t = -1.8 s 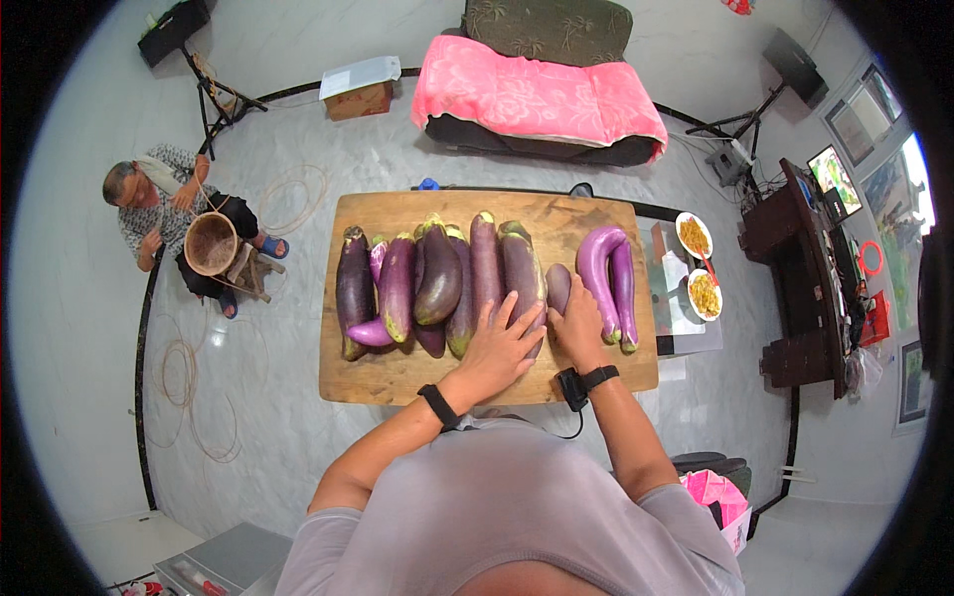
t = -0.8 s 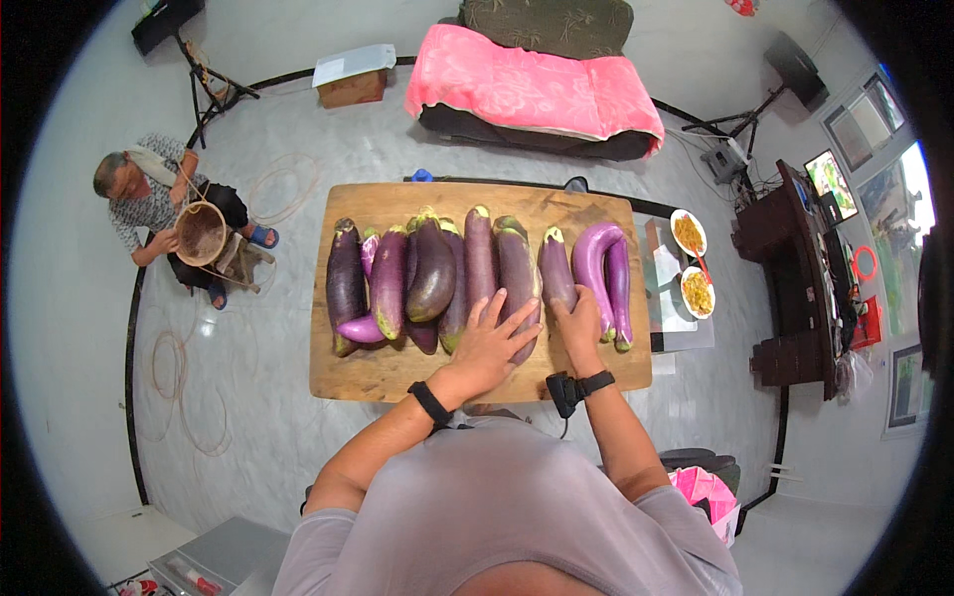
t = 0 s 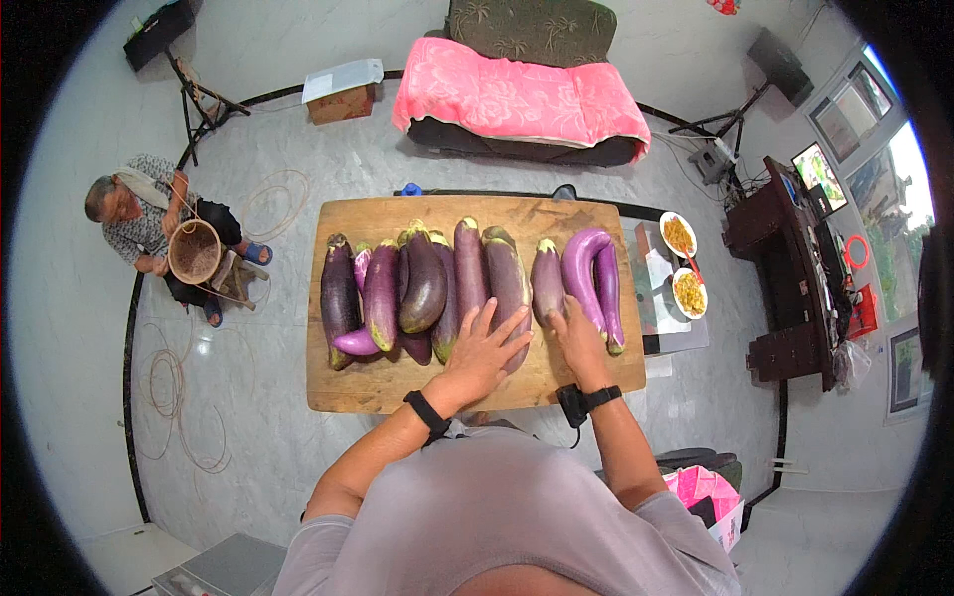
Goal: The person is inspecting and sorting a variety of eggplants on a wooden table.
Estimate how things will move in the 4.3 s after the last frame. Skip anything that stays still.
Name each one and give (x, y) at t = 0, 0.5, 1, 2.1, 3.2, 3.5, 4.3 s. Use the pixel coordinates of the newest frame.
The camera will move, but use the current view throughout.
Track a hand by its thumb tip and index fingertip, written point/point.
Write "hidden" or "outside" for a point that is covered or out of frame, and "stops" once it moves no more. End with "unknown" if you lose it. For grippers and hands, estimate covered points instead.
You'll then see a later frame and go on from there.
slender violet eggplant: (608, 294) (609, 277) (619, 299) (484, 294) (556, 299) (550, 293) (540, 288)
left hand: (503, 370)/(531, 334) (502, 370)/(530, 335) (504, 368)/(527, 336) (494, 340)/(462, 309) (566, 287)/(539, 248) (563, 282)/(547, 245) (481, 334)/(479, 316)
right hand: (553, 315)/(570, 301) (603, 298)/(620, 291) (627, 301)/(617, 303) (586, 270)/(568, 254) (572, 298)/(592, 293) (573, 302)/(581, 292) (504, 317)/(524, 277)

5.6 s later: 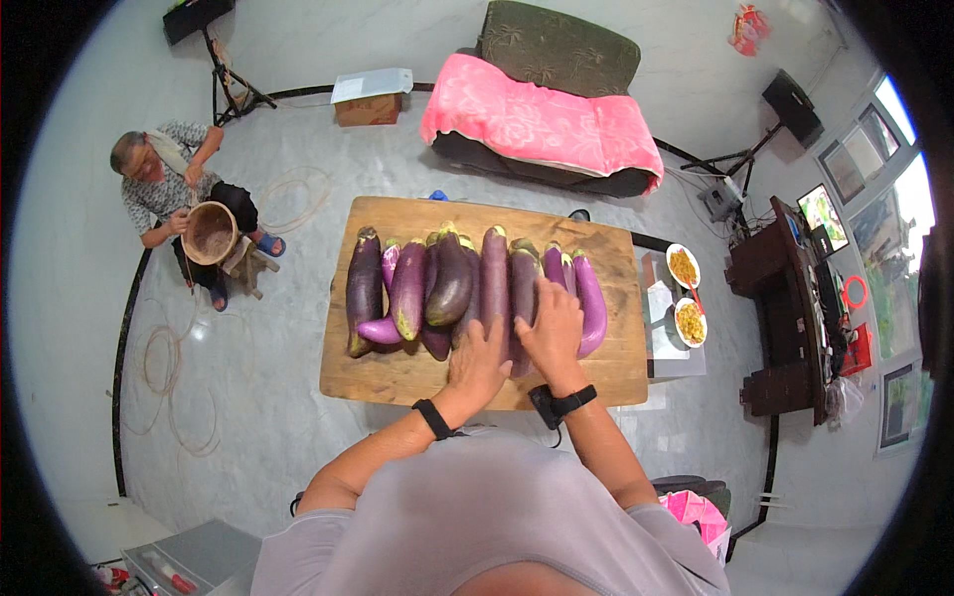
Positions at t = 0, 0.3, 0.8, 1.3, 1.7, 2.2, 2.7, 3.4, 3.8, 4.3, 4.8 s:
curved bright lilac eggplant: (592, 302) (592, 302) (592, 302) (592, 302) (592, 302) (592, 302) (592, 302) (579, 296) (588, 293) (571, 304) (572, 329)
large mauve eggplant with green streaks: (523, 298) (523, 298) (528, 304) (553, 314) (634, 315) (660, 307) (621, 311) (622, 295) (623, 295) (617, 300) (632, 292)
left hand: (507, 363)/(495, 317) (506, 328)/(504, 305) (506, 364)/(499, 307) (508, 370)/(500, 308) (506, 357)/(496, 302) (492, 352)/(487, 301) (488, 353)/(485, 300) (579, 344)/(588, 309) (599, 329)/(581, 284) (560, 292)/(562, 291) (564, 311)/(577, 319)
right hand: (524, 318)/(546, 280) (526, 376)/(549, 351) (517, 350)/(526, 345) (568, 376)/(550, 358) (632, 352)/(612, 335) (647, 330)/(666, 290) (613, 320)/(607, 306) (602, 336)/(626, 304) (602, 341)/(624, 311) (620, 320)/(622, 311) (600, 350)/(603, 319)

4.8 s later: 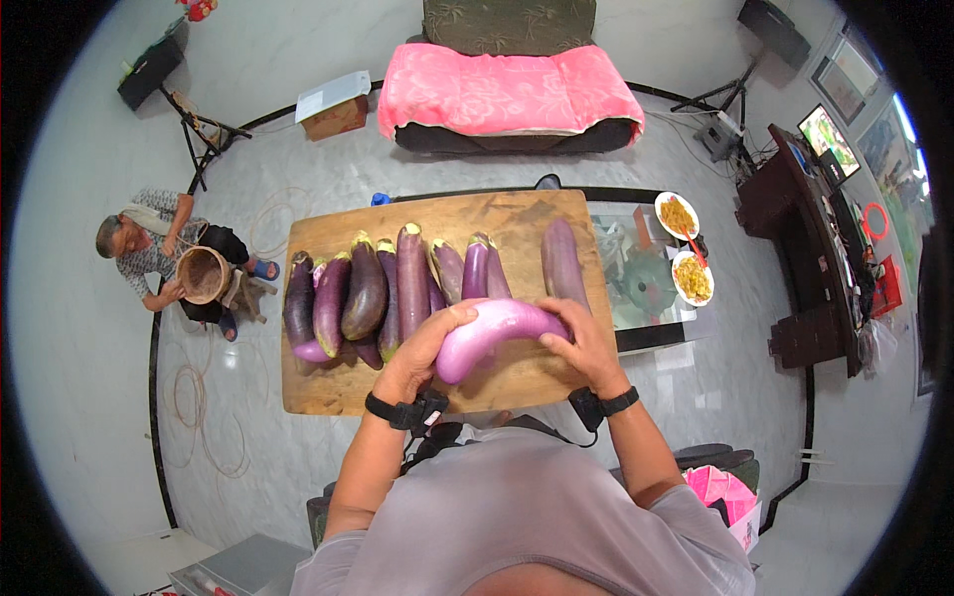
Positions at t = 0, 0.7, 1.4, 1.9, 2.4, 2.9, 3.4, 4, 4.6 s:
small dusky purple eggplant: (496, 274) (496, 274) (496, 274) (496, 274) (496, 274) (496, 274) (487, 276) (499, 306) (489, 297)
curved bright lilac eggplant: (493, 323) (535, 270) (486, 269) stops
slender violet eggplant: (475, 271) (478, 289) (481, 300) (531, 325) (542, 264) (533, 264) (533, 274) stops
left hand: (471, 308)/(501, 311) (497, 328)/(463, 307) (504, 325)/(464, 301) (505, 313)/(523, 330) (478, 322)/(479, 314) (450, 325)/(447, 314) (440, 344)/(431, 311) (493, 327)/(497, 291) (518, 300)/(488, 284)
right hand: (541, 340)/(546, 302) (536, 310)/(563, 272) (524, 318)/(532, 288) (549, 339)/(554, 304) (550, 294)/(571, 272) (552, 294)/(566, 272) (497, 318)/(513, 284) (518, 319)/(543, 295) (500, 345)/(522, 301)

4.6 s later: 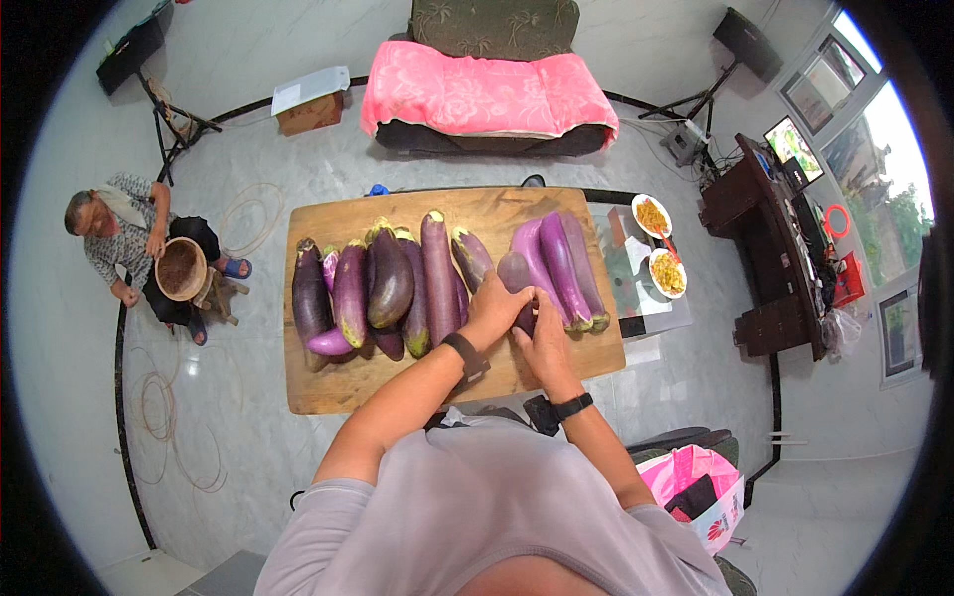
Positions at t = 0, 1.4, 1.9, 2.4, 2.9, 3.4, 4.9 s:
small mauve eggplant with pale scarring: (473, 261) (461, 252) (489, 270) (516, 284) (533, 273) (531, 274) hidden
very long mauve eggplant: (440, 286) (440, 286) (440, 286) (440, 286) (440, 286) (438, 279) (391, 291)
thin deep purple eggplant: (462, 299) (462, 299) (462, 299) (462, 299) (462, 299) (462, 299) (476, 235)
left hand: (532, 289)/(498, 275) (487, 281)/(484, 255) (480, 253)/(462, 244) (467, 258)/(475, 275) (461, 308)/(438, 282) (474, 342)/(438, 285) (394, 310)/(382, 284)
right hand: (515, 332)/(538, 289) (509, 318)/(524, 289) (527, 309)/(550, 272) (524, 306)/(547, 265) (524, 301)/(554, 281) (531, 300)/(551, 274) (473, 247)/(490, 217)

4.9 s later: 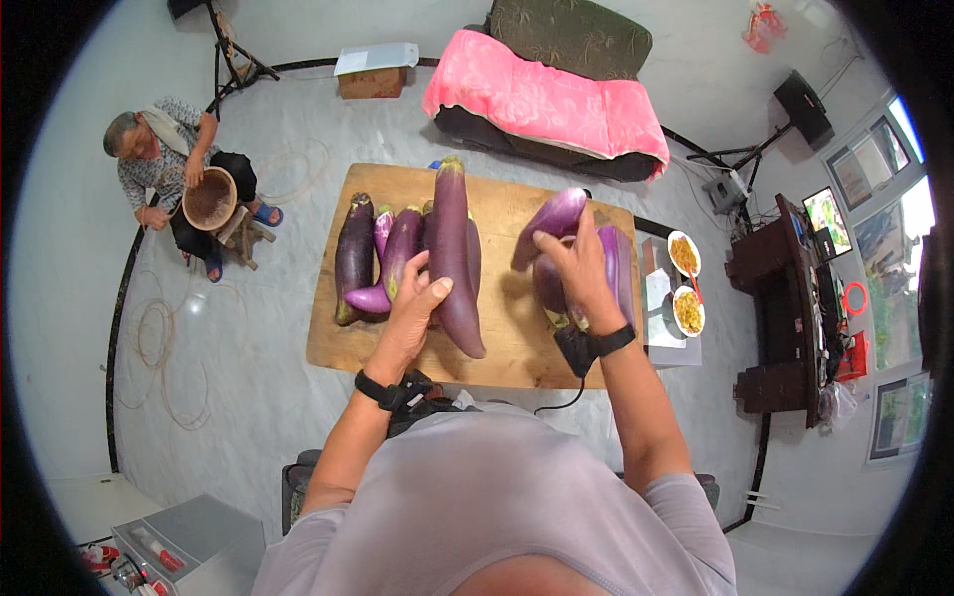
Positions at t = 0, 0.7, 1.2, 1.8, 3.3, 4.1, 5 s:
very long mauve eggplant: (452, 261) (488, 288) (492, 294) (536, 264) (541, 257) stops
thin deep purple eggplant: (549, 226) (527, 268) stops
plump blackish eggplant: (428, 234) (428, 234) (428, 234) (428, 234) (451, 230) (486, 303) (516, 258)
left hand: (448, 280)/(436, 254) (492, 311)/(476, 280) (470, 262)/(503, 264) (549, 282)/(542, 289) (471, 280)/(458, 235) (453, 300)/(493, 283) (509, 287)/(474, 251)
right hand: (535, 240)/(555, 216) (519, 276)/(534, 256) (543, 295)/(543, 246) (544, 317)/(562, 291) (575, 333)/(576, 323) (518, 338)/(526, 286) (513, 339)/(513, 319)

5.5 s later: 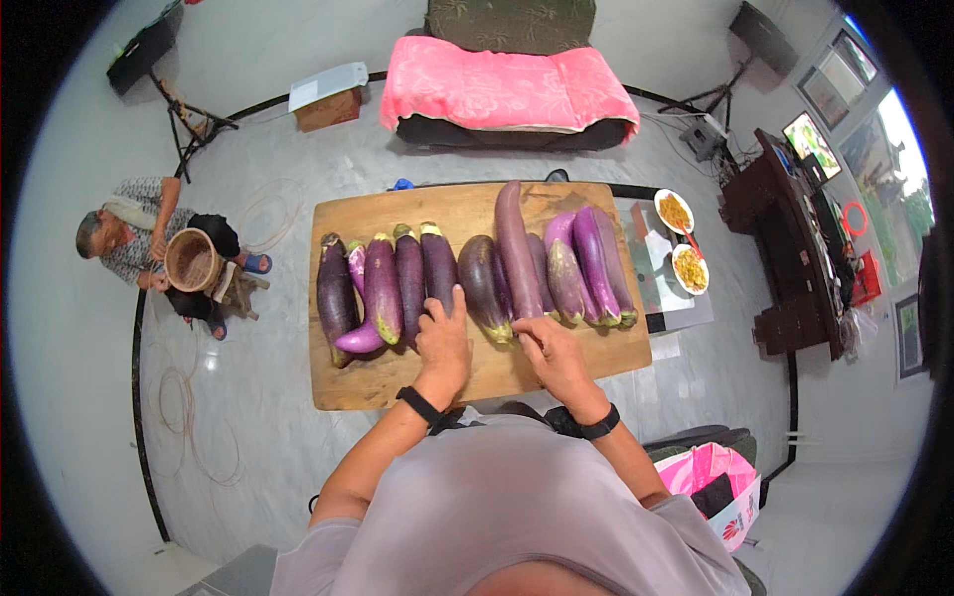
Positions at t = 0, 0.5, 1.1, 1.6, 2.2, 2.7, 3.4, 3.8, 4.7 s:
thick dark purple eggplant: (440, 273) (440, 277) (427, 285) (426, 331) (444, 279) (439, 277) stops
purple eggplant with yellow-green tip: (382, 288) (382, 288) (382, 288) (382, 288) (380, 272) (385, 272) (431, 335) (487, 281) (493, 260)
left hand: (464, 340)/(455, 287) (459, 321)/(427, 281) (417, 311)/(408, 290) (369, 305)/(400, 298) (410, 316)/(381, 272) (411, 301)/(368, 262) (420, 368)/(400, 295) (409, 306)/(393, 277) (447, 281)/(408, 242)
right hand: (526, 338)/(520, 326) (510, 340)/(502, 326) (487, 353)/(480, 337) (486, 358)/(477, 299) (450, 315)/(474, 274) (446, 332)/(444, 290) (475, 344)/(459, 290) (488, 327)/(512, 288) (506, 303)/(513, 268)

